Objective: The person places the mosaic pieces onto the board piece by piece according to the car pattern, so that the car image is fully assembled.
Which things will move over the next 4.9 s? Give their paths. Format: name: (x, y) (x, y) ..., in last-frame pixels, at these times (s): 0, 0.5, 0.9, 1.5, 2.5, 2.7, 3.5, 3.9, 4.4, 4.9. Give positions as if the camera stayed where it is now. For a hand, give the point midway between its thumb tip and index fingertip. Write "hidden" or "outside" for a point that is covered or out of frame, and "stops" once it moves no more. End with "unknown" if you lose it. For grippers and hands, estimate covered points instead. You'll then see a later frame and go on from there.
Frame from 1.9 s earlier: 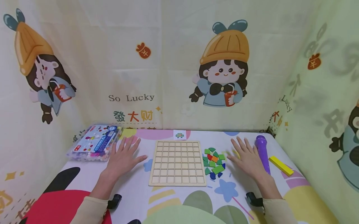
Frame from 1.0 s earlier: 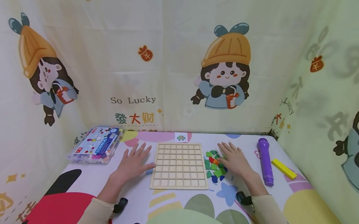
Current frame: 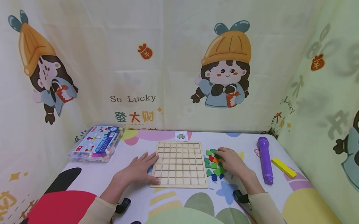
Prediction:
dark green quarter-circle tile: (217, 156) (217, 155) (216, 154) (217, 154) (193, 152) (189, 154) (172, 154) stops
right hand: (218, 158) (216, 158) (216, 157) (216, 156) (192, 153) (189, 154) (172, 154) (171, 154) (173, 155) (178, 157)

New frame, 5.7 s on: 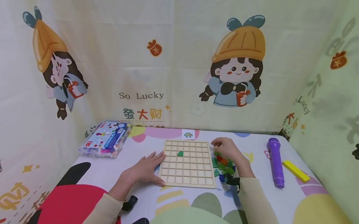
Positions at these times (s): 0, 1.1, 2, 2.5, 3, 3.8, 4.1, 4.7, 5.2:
light green square tile: (217, 153) (216, 152) (193, 151) (186, 153) stops
right hand: (213, 148) (217, 153) (194, 150) (187, 153) (186, 156) (203, 147) (211, 145) (222, 151) (220, 150)

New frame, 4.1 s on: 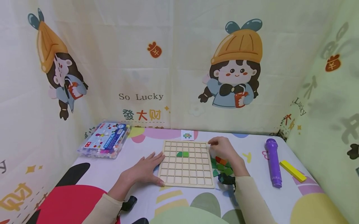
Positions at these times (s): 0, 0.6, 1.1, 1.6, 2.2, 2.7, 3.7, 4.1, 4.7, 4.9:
dark green quarter-circle tile: hidden (220, 149) (218, 149) (208, 149) (194, 152) (192, 154) stops
right hand: (210, 146) (221, 152) (219, 150) (209, 149) (195, 153) (192, 155) (195, 156) (204, 152) (220, 155) (224, 156)

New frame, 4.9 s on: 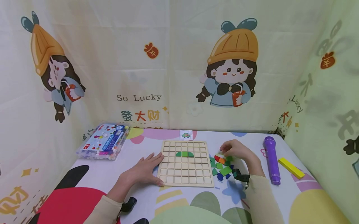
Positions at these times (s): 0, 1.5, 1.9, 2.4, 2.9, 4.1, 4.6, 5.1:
dark green quarter-circle tile: (213, 160) (213, 160) (213, 160) (212, 160) (212, 159) (186, 156) (174, 159) (172, 159)
right hand: (223, 154) (229, 160) (218, 158) (214, 161) (214, 161) (187, 156) (175, 158) (172, 158)

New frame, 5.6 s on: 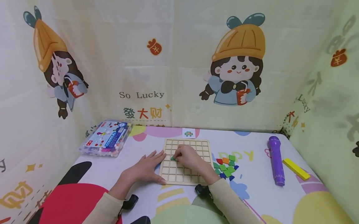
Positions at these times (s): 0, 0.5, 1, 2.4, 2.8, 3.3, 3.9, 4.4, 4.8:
light green square tile: (232, 157) (232, 157) hidden (232, 158) (231, 158) (222, 154) (201, 154) (186, 158) (183, 156)
right hand: (175, 160) (188, 154) (210, 151) (233, 159) (232, 159) (224, 154) (203, 155) (187, 157) (184, 155)

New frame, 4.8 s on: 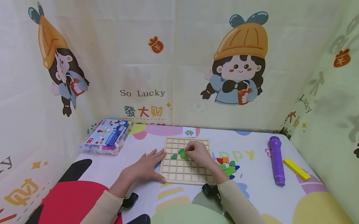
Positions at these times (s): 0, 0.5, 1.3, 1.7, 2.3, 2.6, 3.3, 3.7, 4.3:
right hand: (185, 154) (180, 158) (179, 159) (180, 159) (197, 152) (211, 153) (226, 160) stops

